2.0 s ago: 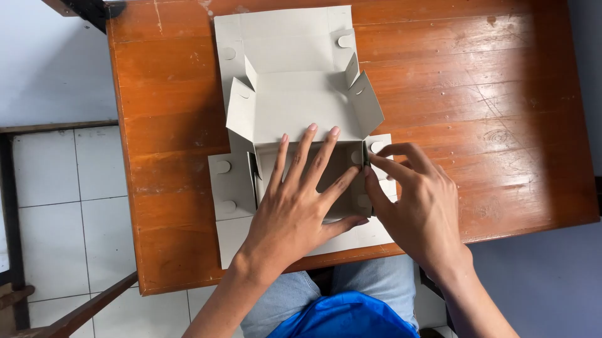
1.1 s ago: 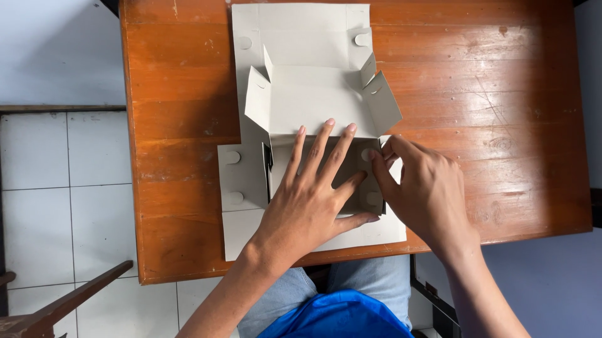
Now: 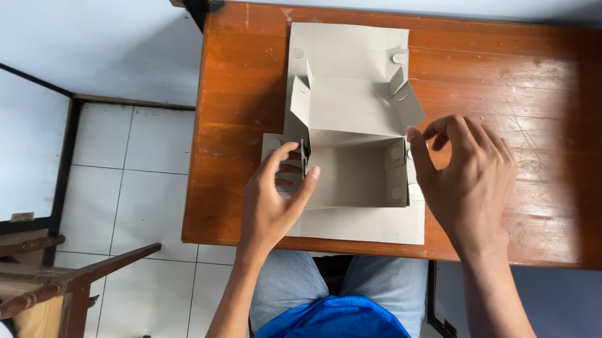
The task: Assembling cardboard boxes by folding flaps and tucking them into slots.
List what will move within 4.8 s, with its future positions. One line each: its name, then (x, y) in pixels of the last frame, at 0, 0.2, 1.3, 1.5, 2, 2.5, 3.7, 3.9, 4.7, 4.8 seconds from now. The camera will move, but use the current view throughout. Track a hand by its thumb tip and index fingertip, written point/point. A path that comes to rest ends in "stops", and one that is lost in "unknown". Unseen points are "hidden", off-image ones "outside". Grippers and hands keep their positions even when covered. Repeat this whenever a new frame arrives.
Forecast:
green printed cardboard box: (355, 139) (353, 138) (346, 151) (344, 153) (338, 154) (329, 156) (326, 152) (327, 149) (349, 153) (352, 152)
left hand: (316, 173)/(300, 148) (309, 172)/(303, 153) (287, 154)/(295, 165) (287, 154)/(295, 170) (283, 154)/(290, 174) (279, 155)/(292, 172) (284, 164)/(294, 165) (282, 168)/(290, 168) (305, 165)/(297, 153) (307, 165)/(300, 153)
right hand: (417, 130)/(430, 145) (347, 134)/(342, 109) (309, 149)/(313, 136) (311, 148)/(311, 137) (307, 150)/(308, 140) (306, 167)/(293, 143) (305, 169)/(292, 143) (307, 171)/(292, 145) (394, 139)/(428, 106) (400, 153)/(419, 129)

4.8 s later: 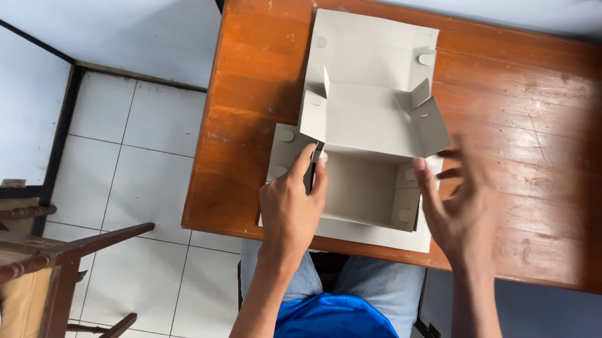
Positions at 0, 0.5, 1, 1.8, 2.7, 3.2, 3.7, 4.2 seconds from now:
green printed cardboard box: (369, 154) (372, 153) (369, 155) (371, 154) (373, 151) (389, 151) (384, 153) (364, 155)
left hand: (320, 163)/(314, 149) (321, 165)/(319, 146) (316, 169)/(315, 149) (326, 154)/(312, 148) (318, 161)/(316, 157) (317, 174)/(316, 168) (318, 178)/(314, 175) (307, 172)/(300, 168)
right hand: (419, 160)/(441, 137) (416, 171)/(415, 161) (417, 171)/(410, 172) (422, 182)/(422, 152) (334, 163)/(334, 155) (323, 152)/(319, 160) (319, 164)/(315, 166) (412, 210)/(436, 231)

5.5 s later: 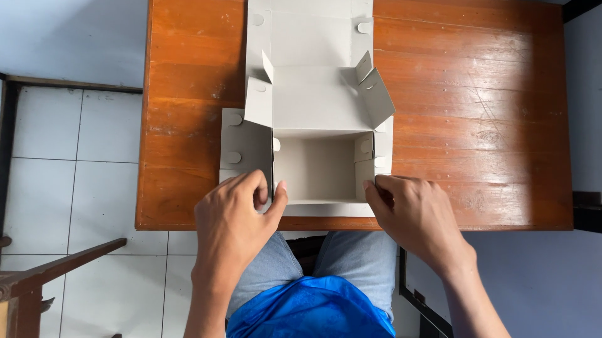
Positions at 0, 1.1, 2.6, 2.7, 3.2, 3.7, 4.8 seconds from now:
green printed cardboard box: (322, 134) (319, 137) (325, 143) (324, 144) (324, 159) (327, 158) (332, 167)
left hand: (284, 184)/(259, 210) (271, 195)/(261, 218) (273, 84)/(292, 92) (280, 82)/(293, 83) (279, 90)/(290, 83) (266, 93)/(281, 52) (276, 78)/(287, 69)
right hand: (368, 187)/(394, 215) (368, 188)/(392, 214) (374, 107)/(374, 129) (374, 111)/(372, 131) (382, 101)/(378, 129) (417, 97)/(393, 79) (427, 95)/(407, 102)

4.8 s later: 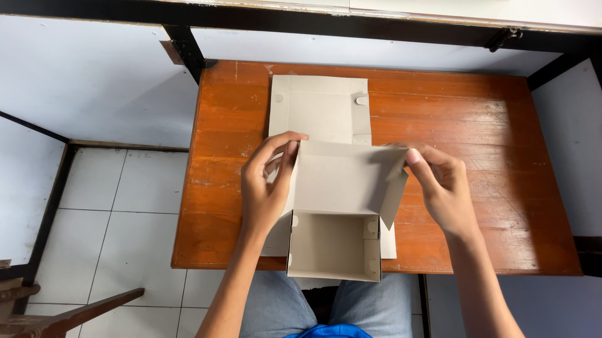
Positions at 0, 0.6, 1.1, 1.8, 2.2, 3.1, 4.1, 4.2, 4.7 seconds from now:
green printed cardboard box: (339, 208) (343, 213) (345, 212) (358, 208) (353, 209) (342, 211) (344, 209) (344, 207) (334, 208)
left hand: (296, 145)/(304, 138) (373, 193)/(367, 155) (394, 202)/(405, 164) (401, 194)/(405, 159) (399, 193)/(404, 157) (396, 186)/(401, 144) (310, 197)/(294, 168) (294, 204)/(258, 164) (284, 201)/(288, 179)
right hand: (410, 153)/(396, 159) (402, 185)/(397, 163) (405, 196)/(408, 174) (412, 179)/(399, 177) (410, 179)/(396, 181) (396, 187)/(398, 181) (411, 179)/(418, 211) (411, 181)/(417, 210) (335, 231)/(340, 228)

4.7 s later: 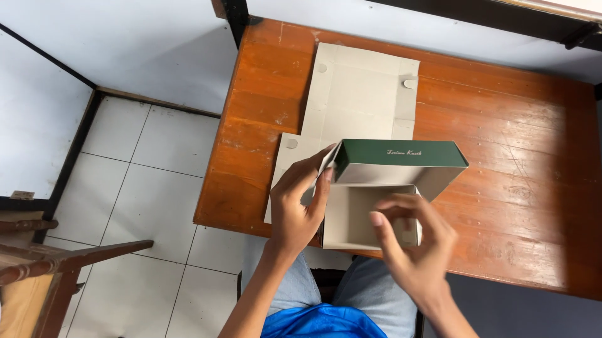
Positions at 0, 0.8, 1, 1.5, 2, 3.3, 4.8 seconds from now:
green printed cardboard box: (381, 188) (372, 186) (368, 186) (369, 184) (371, 184) (377, 185) (381, 193)
left hand: (329, 172)/(335, 150) (331, 168)/(329, 163) (331, 168)/(329, 165) (325, 179)/(324, 155) (332, 173)/(321, 152) (335, 165)/(333, 144) (322, 183)/(335, 154)
right hand: (376, 212)/(381, 210) (342, 176)/(344, 169) (350, 172)/(343, 166) (344, 175)/(351, 171) (349, 171)/(351, 167) (354, 171)/(341, 187) (405, 214)/(426, 237)

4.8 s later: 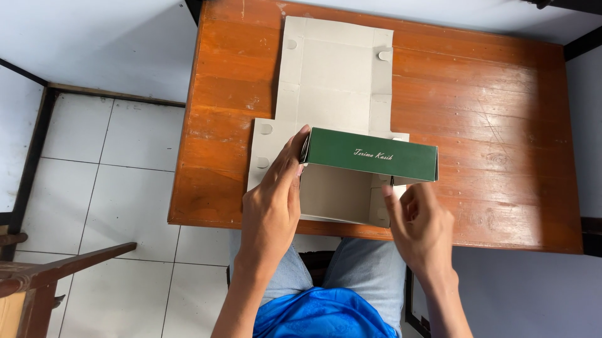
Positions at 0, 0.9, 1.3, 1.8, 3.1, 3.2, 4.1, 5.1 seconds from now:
green printed cardboard box: (359, 174) (361, 168) (357, 172) (353, 181) (348, 179) (347, 180) (342, 185) outside
left hand: (296, 169)/(307, 136) (302, 151)/(312, 117) (291, 157)/(310, 123) (295, 196)/(307, 157) (285, 202)/(306, 158) (284, 191)/(306, 161) (301, 199)/(294, 164) outside
right hand: (386, 192)/(408, 213) (421, 179)/(417, 157) (422, 179)/(410, 164) (401, 201)/(404, 168) (409, 201)/(394, 161) (415, 190)/(395, 162) (382, 204)/(392, 168) outside

